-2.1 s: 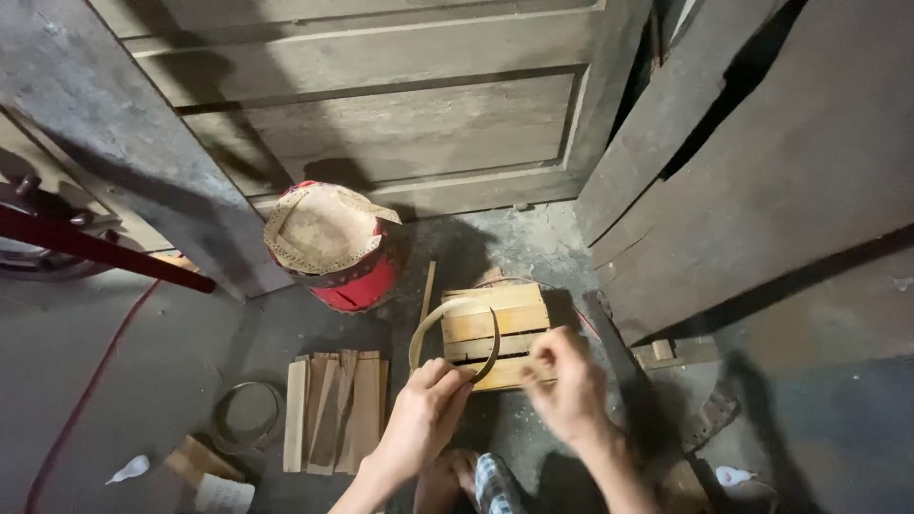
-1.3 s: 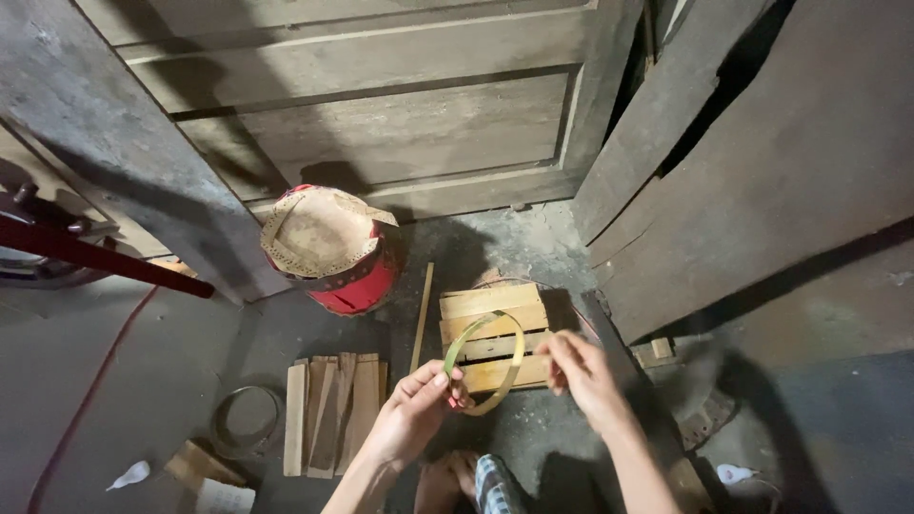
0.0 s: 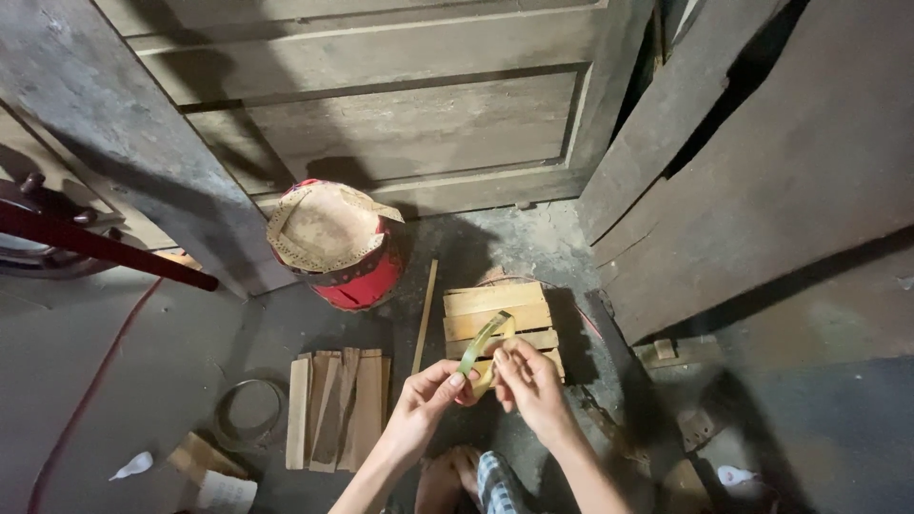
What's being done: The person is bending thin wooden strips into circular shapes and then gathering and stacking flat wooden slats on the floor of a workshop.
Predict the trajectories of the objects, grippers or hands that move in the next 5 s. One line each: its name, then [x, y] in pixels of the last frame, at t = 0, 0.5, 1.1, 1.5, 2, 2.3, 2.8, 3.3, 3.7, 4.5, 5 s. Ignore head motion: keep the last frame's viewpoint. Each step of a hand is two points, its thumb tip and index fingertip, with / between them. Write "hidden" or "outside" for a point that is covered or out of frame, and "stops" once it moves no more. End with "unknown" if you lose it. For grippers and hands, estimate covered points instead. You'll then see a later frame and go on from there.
bamboo hoop with red tie: [484, 351] [482, 354] [484, 359] [483, 364] [473, 357] [434, 356] [448, 360] [451, 360] [453, 364] [446, 355] [436, 354]
left hand: [461, 379]/[478, 378] [457, 377]/[474, 377] [437, 360]/[446, 361] [448, 368]/[459, 378] [428, 362]/[440, 361] [442, 356]/[462, 342] [445, 367]/[453, 354] [451, 360]/[452, 407] [455, 370]/[443, 409] [450, 372]/[454, 411] [458, 374]/[451, 414]
right hand: [498, 359]/[489, 367] [502, 359]/[494, 360] [575, 368]/[560, 362] [480, 339]/[474, 344] [617, 349]/[612, 363] [534, 378]/[522, 379] [469, 375]/[465, 377] [475, 382]/[472, 382] [476, 385]/[477, 390] [477, 385]/[477, 390] [465, 389]/[461, 381]

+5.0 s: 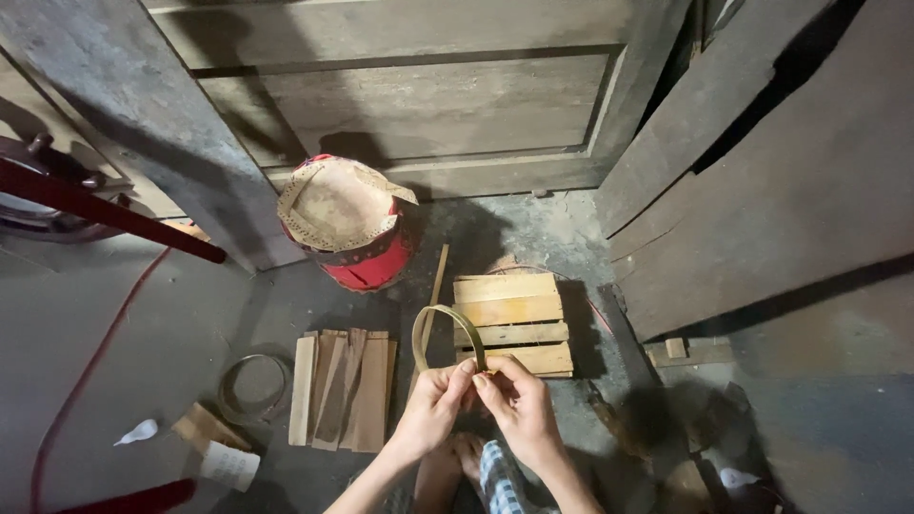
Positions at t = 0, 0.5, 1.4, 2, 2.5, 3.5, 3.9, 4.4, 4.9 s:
bamboo hoop with red tie: [448, 343] [446, 338] [453, 346] [467, 356] [470, 350] [478, 350] [475, 350] [472, 341] [468, 340]
left hand: [470, 364]/[461, 404] [477, 370]/[469, 404] [454, 355]/[456, 403] [471, 365]/[476, 388] [470, 361]/[487, 368] [470, 356]/[486, 354] [467, 355]/[483, 354] [458, 341]/[478, 337] [456, 338]/[473, 330]
right hand: [477, 380]/[472, 371] [483, 382]/[484, 382] [479, 383]/[478, 370] [482, 378]/[480, 372] [478, 376]/[479, 374] [481, 366]/[491, 389] [479, 365]/[486, 387] [464, 352]/[468, 363] [465, 347]/[475, 369]

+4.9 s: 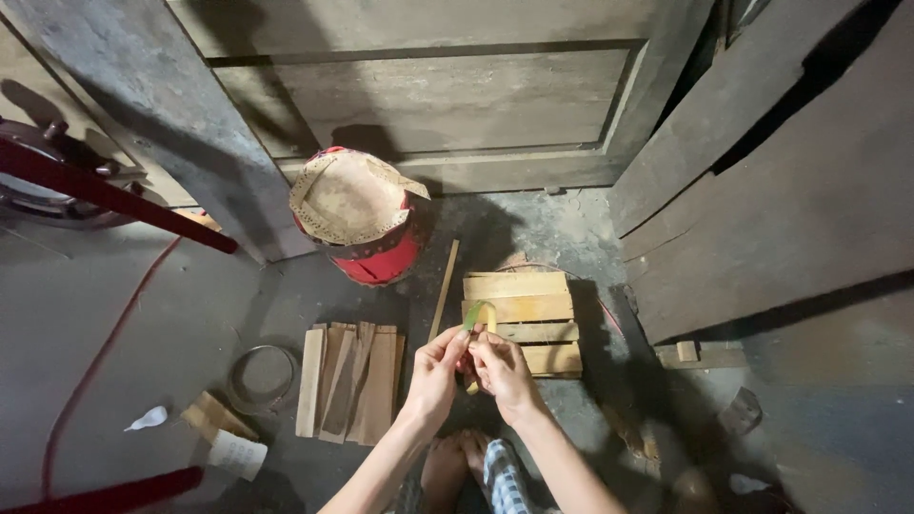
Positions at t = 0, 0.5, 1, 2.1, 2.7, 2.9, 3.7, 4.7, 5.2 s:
bamboo hoop with red tie: [478, 337] [479, 340] [476, 337] [449, 331] [453, 334] [454, 331] [458, 328] [463, 312] [458, 306]
left hand: [467, 334]/[483, 327] [463, 336]/[479, 329] [461, 340]/[469, 347] [467, 344]/[469, 346] [469, 348]/[474, 349] [468, 348]/[469, 354] [467, 350]/[471, 348] [470, 356]/[470, 358] [476, 356]/[477, 355]
right hand: [474, 344]/[485, 366] [469, 345]/[485, 366] [486, 350]/[499, 370] [477, 347]/[478, 343] [476, 349]/[482, 349] [477, 349]/[483, 351] [487, 348]/[488, 348] [493, 349]/[484, 354] [502, 345]/[501, 344]

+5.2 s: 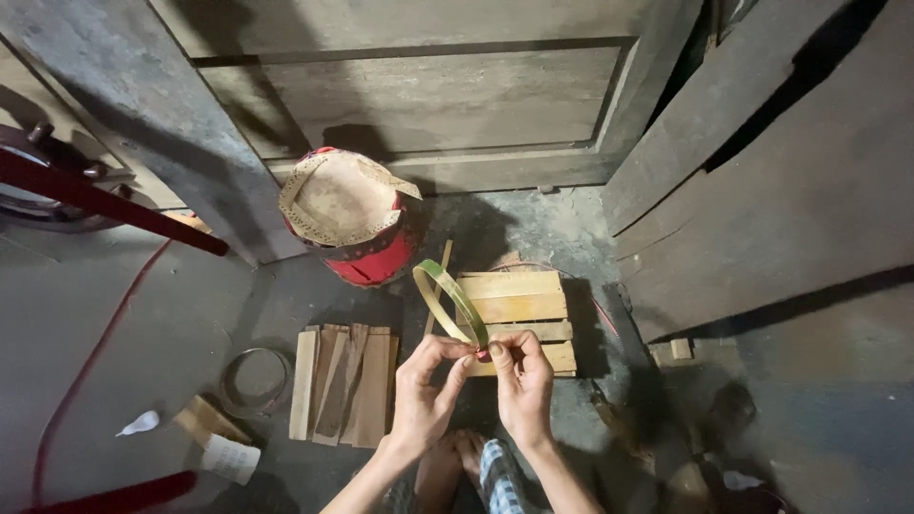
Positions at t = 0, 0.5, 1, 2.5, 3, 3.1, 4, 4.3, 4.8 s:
bamboo hoop with red tie: [451, 307] [452, 308] [450, 306] [463, 329] [453, 333] [452, 330] [472, 335] [473, 344] [450, 351]
left hand: [469, 358]/[470, 357] [472, 352]/[471, 356] [469, 352]/[472, 350] [465, 348]/[476, 346] [456, 343]/[465, 340] [450, 340]/[463, 336] [421, 320]/[447, 320] [426, 330]/[444, 330] [394, 343]/[421, 335]
right hand: [496, 346]/[496, 345] [499, 337]/[500, 343] [495, 341]/[500, 346] [495, 344]/[487, 339] [471, 353]/[470, 341] [462, 360]/[467, 338] [525, 331]/[502, 327] [522, 332]/[504, 334] [499, 352]/[482, 347]

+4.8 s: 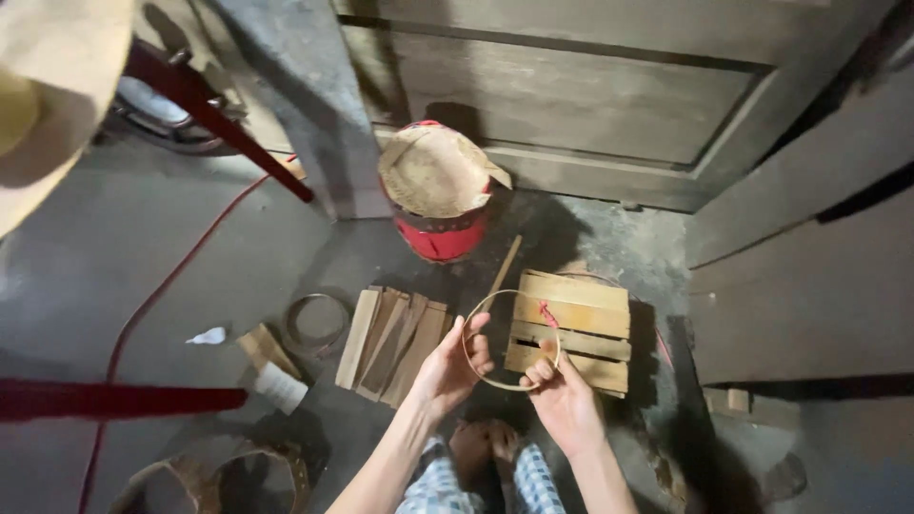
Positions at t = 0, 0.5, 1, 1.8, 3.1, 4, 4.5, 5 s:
bamboo hoop with red tie: [511, 340] [504, 354] [512, 355] [550, 366] [544, 381] [530, 383] [526, 379] [525, 390]
bamboo hoop with red tie: [316, 324] [308, 324] [513, 347] [528, 373] [545, 384] [533, 386] [529, 382] [528, 392]
left hand: [461, 319]/[487, 318] [345, 351]/[327, 330] [472, 382]/[484, 376] [488, 359]/[478, 317] [504, 371]/[511, 359] [483, 357]/[497, 371] [484, 348]/[500, 364] [487, 353]/[501, 382]
right hand: [559, 353]/[542, 344] [551, 356]/[536, 349] [557, 359]/[544, 347] [600, 363]/[589, 390] [589, 356]/[571, 362] [557, 363]/[555, 348] [557, 364]/[552, 342] [556, 365]/[547, 366]

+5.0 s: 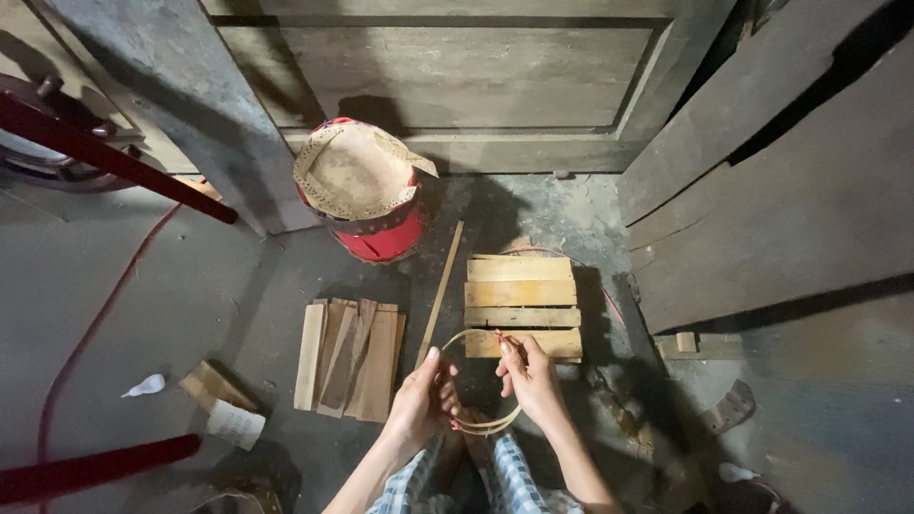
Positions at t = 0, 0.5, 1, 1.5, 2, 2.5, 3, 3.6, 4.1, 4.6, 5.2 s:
bamboo hoop with red tie: [480, 378] [480, 375] [485, 372] [488, 353] [484, 356] [504, 309] [499, 299] [497, 302] [486, 318] [482, 329] [479, 332]
bamboo hoop with red tie: [477, 383] [477, 381] [482, 377] [486, 358] [481, 360] [475, 310] [492, 300] [490, 306] [482, 322] [476, 332] [473, 335]
left hand: [436, 349]/[455, 376] [434, 345]/[444, 374] [442, 334]/[454, 371] [451, 313]/[460, 347] [446, 312]/[434, 347] [424, 303]/[438, 325] [462, 327]/[467, 340] [464, 344]/[470, 355] [419, 307]/[438, 300] [425, 313]/[436, 333] [423, 317]/[430, 335]
right hand: [507, 347]/[500, 349] [501, 348]/[493, 339] [522, 341]/[504, 328] [530, 316]/[511, 312] [532, 327]/[515, 318] [548, 324]/[544, 309] [519, 336]/[525, 319] [519, 344]/[515, 325] [517, 350]/[504, 332] [520, 347]/[497, 338] [515, 352]/[500, 341]

